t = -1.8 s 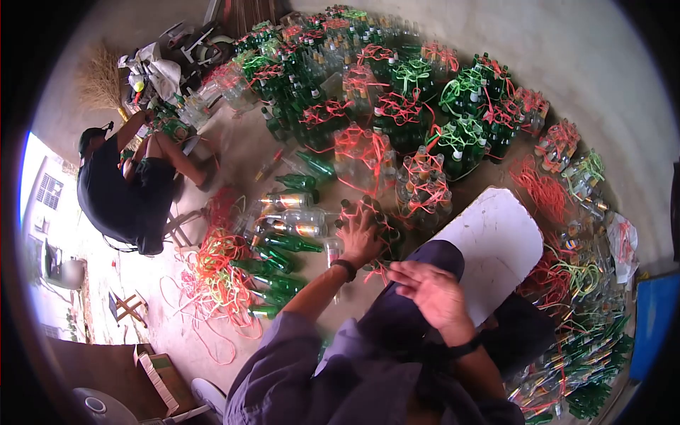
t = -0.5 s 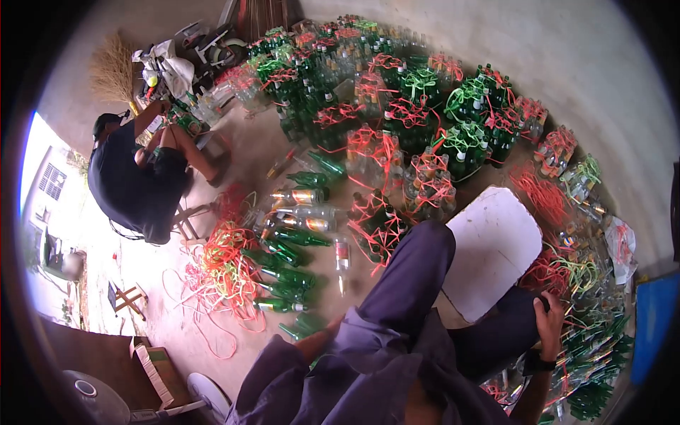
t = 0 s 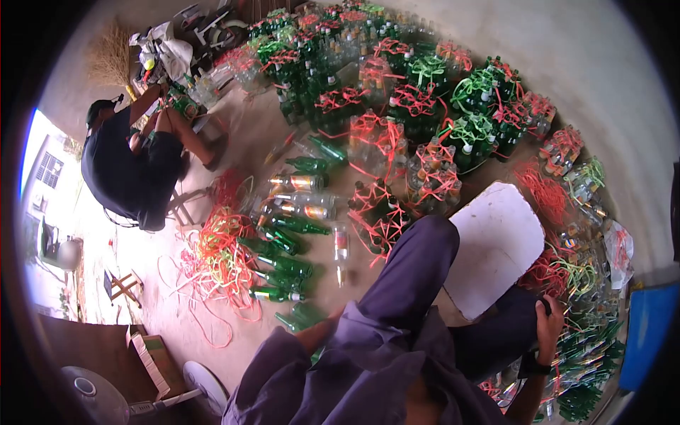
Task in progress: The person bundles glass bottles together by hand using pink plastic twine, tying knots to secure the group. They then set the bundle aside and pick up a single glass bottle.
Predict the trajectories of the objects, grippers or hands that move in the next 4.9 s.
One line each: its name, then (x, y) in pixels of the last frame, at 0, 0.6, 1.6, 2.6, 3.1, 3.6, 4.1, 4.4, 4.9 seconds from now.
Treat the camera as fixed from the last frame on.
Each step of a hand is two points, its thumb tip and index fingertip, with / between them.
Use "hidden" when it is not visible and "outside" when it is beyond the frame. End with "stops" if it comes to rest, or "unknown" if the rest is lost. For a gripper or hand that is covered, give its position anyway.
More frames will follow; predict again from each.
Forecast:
clear glass bottle with orange label: (341, 250) (341, 250) (342, 247) (324, 260) (327, 260) (323, 251) (359, 205) (441, 184) (497, 228)
left hand: (361, 305)/(361, 299) (348, 292)/(344, 284) (352, 283)/(351, 279) (312, 268)/(315, 267) (318, 256)/(318, 256) (313, 246)/(309, 242) (350, 188)/(339, 173) (451, 166)/(447, 149) (517, 210)/(517, 199)
right hand: (540, 304)/(545, 297) (545, 299)/(547, 294) (546, 289)/(546, 287) (549, 292)/(546, 289) (549, 296)/(548, 292) (549, 298)/(549, 294) (548, 301)/(549, 297) (549, 304)/(551, 301) (550, 309)/(552, 305)

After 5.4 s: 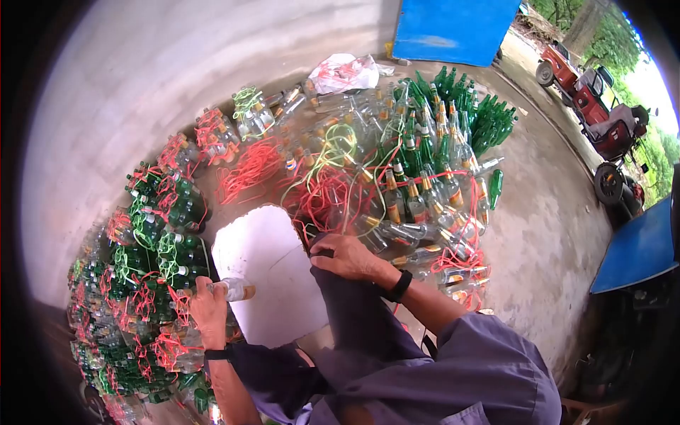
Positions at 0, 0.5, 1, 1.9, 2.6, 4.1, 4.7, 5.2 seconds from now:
clear glass bottle with orange label: (234, 289) (232, 288) (232, 287) (240, 290) hidden hidden (229, 263) (229, 263)
left hand: (216, 287)/(207, 281) (215, 282)/(205, 279) (214, 281)/(205, 278) (217, 282)/(205, 279) (217, 282)/(206, 280) (210, 262)/(195, 258) (181, 396)/(177, 390) outside
right hand: (315, 261)/(317, 253) (318, 260)/(317, 253) (317, 261)/(317, 253) (316, 257)/(314, 251) (314, 255)/(314, 250) (312, 258)/(312, 253) (305, 254)/(306, 251) (297, 248)/(300, 253)

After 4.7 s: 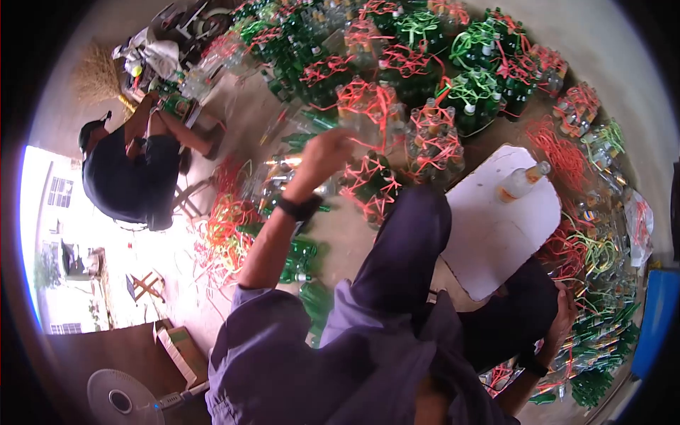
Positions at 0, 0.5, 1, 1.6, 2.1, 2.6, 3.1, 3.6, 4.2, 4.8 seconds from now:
clear glass bottle with orange label: (521, 183) (521, 183) (521, 183) (521, 183) (521, 183) (521, 183) (515, 187) (557, 208) (593, 226) (573, 208)
left hand: (351, 146)/(352, 136) (312, 278)/(309, 274) (313, 263)/(303, 253) (340, 262)/(337, 256) (340, 288)/(340, 285) (368, 278)/(371, 278) (423, 262)/(426, 264) (436, 259)/(438, 260) (443, 255)/(445, 257) (453, 248)/(454, 250)
right hand: (564, 291)/(559, 284) (567, 280)/(556, 277) (566, 276)/(560, 272) (566, 272)/(560, 269) (559, 267)/(556, 264) (558, 203)/(572, 178) (530, 173)/(539, 172) (590, 205)/(586, 217) (613, 240)/(608, 248) (587, 216)/(585, 218)

